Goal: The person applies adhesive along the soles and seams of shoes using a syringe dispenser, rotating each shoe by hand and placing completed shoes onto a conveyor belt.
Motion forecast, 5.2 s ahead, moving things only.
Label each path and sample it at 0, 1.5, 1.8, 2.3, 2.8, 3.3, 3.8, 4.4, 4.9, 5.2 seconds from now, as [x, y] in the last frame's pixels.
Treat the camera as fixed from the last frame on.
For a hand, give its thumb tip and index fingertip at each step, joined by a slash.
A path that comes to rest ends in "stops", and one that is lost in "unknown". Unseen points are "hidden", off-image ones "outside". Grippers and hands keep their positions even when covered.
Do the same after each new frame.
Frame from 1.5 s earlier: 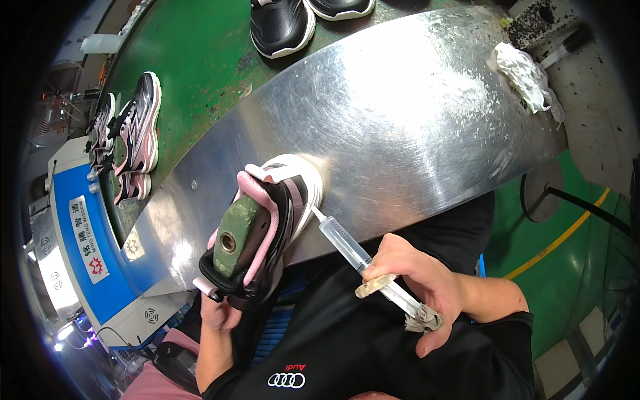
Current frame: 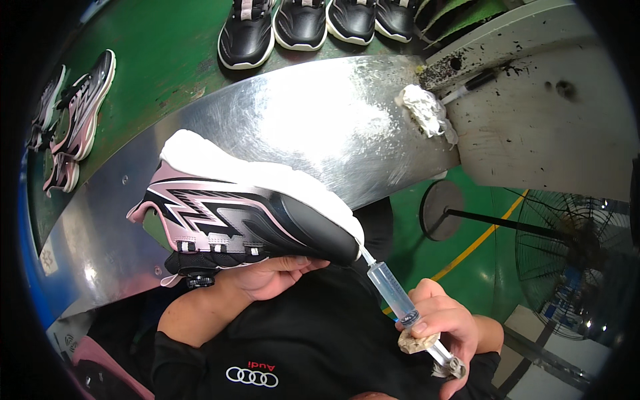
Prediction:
clear adhesive syringe: [405, 310] [367, 290] [410, 275] [351, 157] [342, 152] [345, 151] [345, 149] [383, 164] [385, 183] [389, 170]
black and pink sneaker: [250, 210] [249, 179] [239, 182] [177, 193] [218, 22] stops
black and pink sneaker: [84, 105] [84, 105] [84, 105] [84, 105] [84, 105] [84, 105] [100, 97] [169, 162] [171, 150] [200, 172]
left hand: [298, 264]/[313, 237] [306, 223]/[326, 197] [304, 238]/[325, 212] [168, 273]/[177, 228] [203, 55]/[206, 61] [78, 151]/[72, 146] [96, 122]/[85, 108] [109, 167]/[108, 149] [132, 94]/[143, 88] [139, 153]/[151, 94]
right hand: outside/[410, 333] [347, 353]/[355, 312] [364, 340]/[403, 294] [324, 206]/[349, 148] [314, 206]/[338, 146] [317, 206]/[346, 144] [315, 204]/[346, 144] [360, 222]/[385, 152] [379, 246]/[388, 164] [463, 278]/[387, 146]

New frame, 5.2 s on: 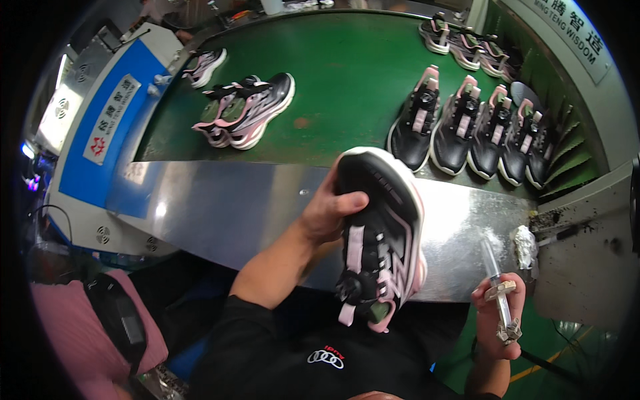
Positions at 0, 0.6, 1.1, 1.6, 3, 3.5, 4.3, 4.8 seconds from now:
clear adhesive syringe: [498, 285] [468, 289] [459, 286] [462, 289] [441, 318] [437, 331] [430, 334] [427, 320]
black and pink sneaker: [382, 235] [383, 267] [383, 273] [380, 263] [362, 234] [360, 235] [353, 239] [311, 246]
left hand: [363, 201]/[373, 160] [363, 265]/[377, 199] [364, 273]/[381, 209] [358, 258]/[370, 195] [330, 179]/[360, 170] [327, 167]/[353, 165] [322, 161]/[345, 159] [256, 183]/[273, 183]
right hand: [514, 355]/[500, 270] [562, 349]/[485, 282] [555, 347]/[472, 278] [546, 362]/[478, 285] [491, 379]/[446, 318] [480, 390]/[441, 333] [462, 391]/[434, 336] [446, 380]/[428, 320]

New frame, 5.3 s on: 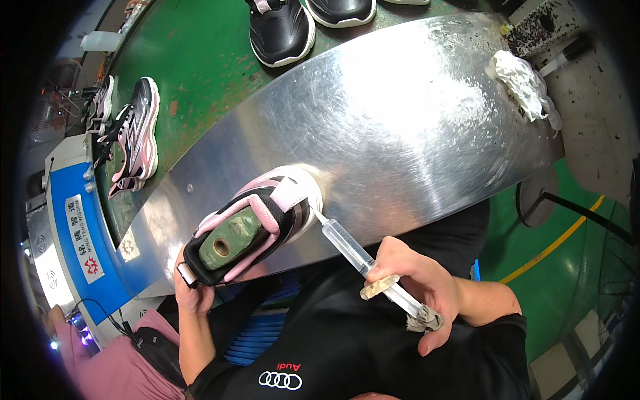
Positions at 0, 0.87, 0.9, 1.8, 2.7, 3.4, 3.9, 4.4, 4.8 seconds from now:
clear adhesive syringe: [372, 270] [366, 304] [365, 306] [457, 378] [450, 350] [443, 324] [480, 224] [429, 148] [429, 153]
black and pink sneaker: [252, 226] [272, 239] [270, 237] [298, 236] [304, 223] [295, 200] [287, 229] [210, 105] [261, 5]
left hand: [187, 261]/[198, 245] [265, 325]/[268, 269] [268, 325]/[272, 269] [363, 294]/[384, 277] [390, 259]/[410, 233] [390, 249]/[421, 215] [323, 300]/[354, 248] [204, 167]/[217, 142] [260, 44]/[266, 52]
right hand: [420, 358]/[370, 272] [407, 390]/[361, 306] [406, 392]/[360, 309] outside outside/[429, 367] [410, 365]/[419, 340] [440, 285]/[477, 233] [406, 206]/[426, 141] [402, 207]/[420, 143]

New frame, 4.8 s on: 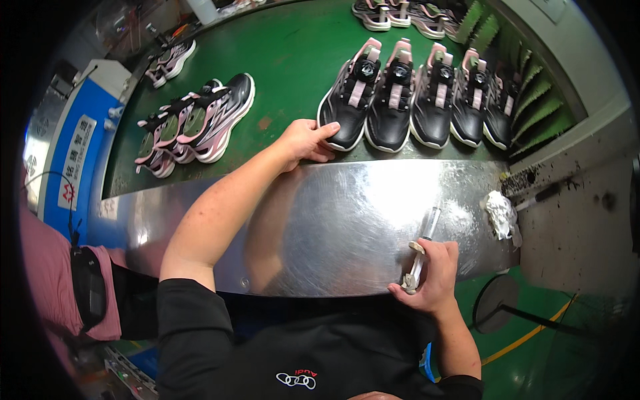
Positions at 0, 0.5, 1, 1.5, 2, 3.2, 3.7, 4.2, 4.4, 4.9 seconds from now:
clear adhesive syringe: [421, 250] [423, 250] [423, 250] [445, 268] [450, 281] [374, 293] [378, 293] [386, 287] [384, 284] [379, 286]
black and pink sneaker: [217, 118] [217, 120] [233, 153] [279, 219] [281, 220] [318, 270] [308, 265] [291, 246] [286, 241] [286, 230]
left hand: [334, 127]/[332, 134] [208, 148]/[194, 135] [214, 165]/[203, 135] [229, 210]/[224, 182] [264, 158]/[263, 162] [280, 273]/[282, 204] [270, 262]/[275, 191] [253, 231]/[264, 166] [241, 214]/[267, 159] [236, 189]/[269, 157]
right hand: [390, 282]/[418, 242] [392, 283]/[420, 242] [391, 283]/[423, 242] [416, 310]/[449, 256] [421, 324]/[455, 266] [518, 397]/[377, 302] [513, 396]/[381, 293] [492, 382]/[392, 283] [482, 377]/[389, 278] [460, 374]/[382, 285]

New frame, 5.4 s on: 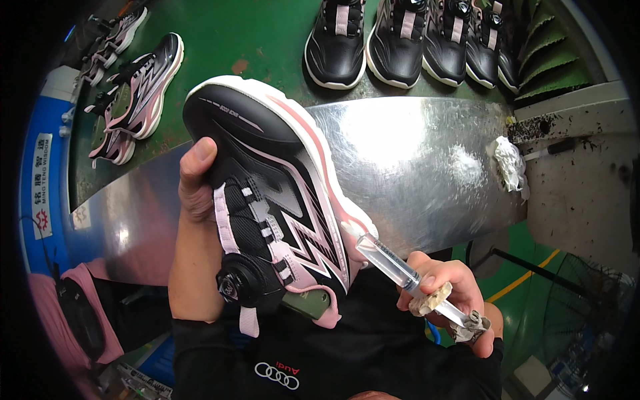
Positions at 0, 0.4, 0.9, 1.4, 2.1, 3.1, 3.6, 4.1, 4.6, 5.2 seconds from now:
clear adhesive syringe: [412, 284] [410, 304] [415, 307] [412, 308] [397, 289] [380, 299] [378, 314] [409, 353] [455, 367] [460, 357]
black and pink sneaker: [275, 198] [276, 200] [284, 199] [289, 203] [261, 220] [255, 246] [280, 247] [290, 250] [333, 247] [359, 244]
left hand: [193, 145]/[240, 109] [186, 134]/[236, 103] [199, 120]/[242, 105] [202, 117]/[240, 101] [169, 177]/[195, 165] [202, 310]/[206, 272] [259, 335]/[262, 278] [296, 334]/[317, 292] [360, 312]/[380, 289] [393, 283]/[407, 259]
right hand: [491, 360]/[415, 283] [483, 372]/[415, 306] [479, 372]/[418, 312] [468, 373]/[417, 312] [433, 363]/[400, 293] [400, 371]/[384, 301] [403, 387]/[382, 318] outside/[411, 355] outside/[453, 381] outside/[454, 377]

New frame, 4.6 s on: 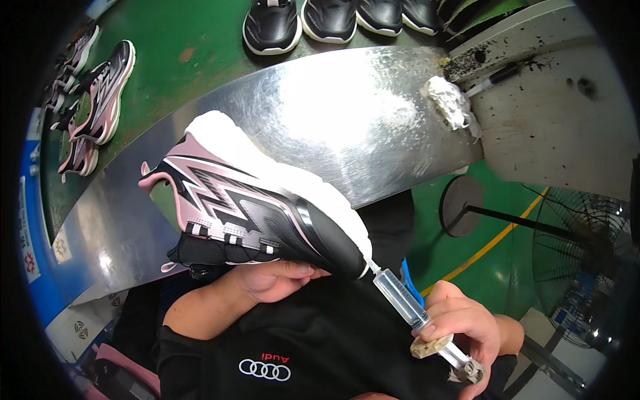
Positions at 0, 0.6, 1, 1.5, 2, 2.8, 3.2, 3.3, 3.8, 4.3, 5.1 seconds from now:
clear adhesive syringe: [420, 320] [425, 307] [405, 299] [391, 297] [388, 289] [379, 166] [362, 141] [361, 143] [362, 141] [360, 144] [399, 159]
black and pink sneaker: [260, 200] [280, 189] [273, 171] [267, 166] [267, 159] [203, 201] [212, 15] [228, 8] [246, 3] stops
black and pink sneaker: [104, 95] [104, 95] [104, 95] [104, 95] [104, 95] [104, 95] [104, 95] [104, 95] [104, 95] [115, 81] [189, 144]
left hand: [305, 270]/[324, 243] [331, 232]/[341, 204] [337, 222]/[352, 194] [334, 216]/[355, 188] [335, 211]/[358, 185] [202, 290]/[211, 235] [199, 53]/[208, 52] [222, 43]/[229, 45] [101, 115]/[118, 116] [88, 121]/[94, 123] [115, 148]/[127, 154]
right hand: outside/[418, 336] [421, 399]/[419, 330] [380, 365]/[393, 314] [364, 346]/[373, 312] [361, 338]/[370, 304] [349, 227]/[377, 156] [334, 201]/[364, 135] [333, 200]/[364, 136] [331, 201]/[363, 137] [328, 205]/[364, 136] [372, 219]/[398, 149]

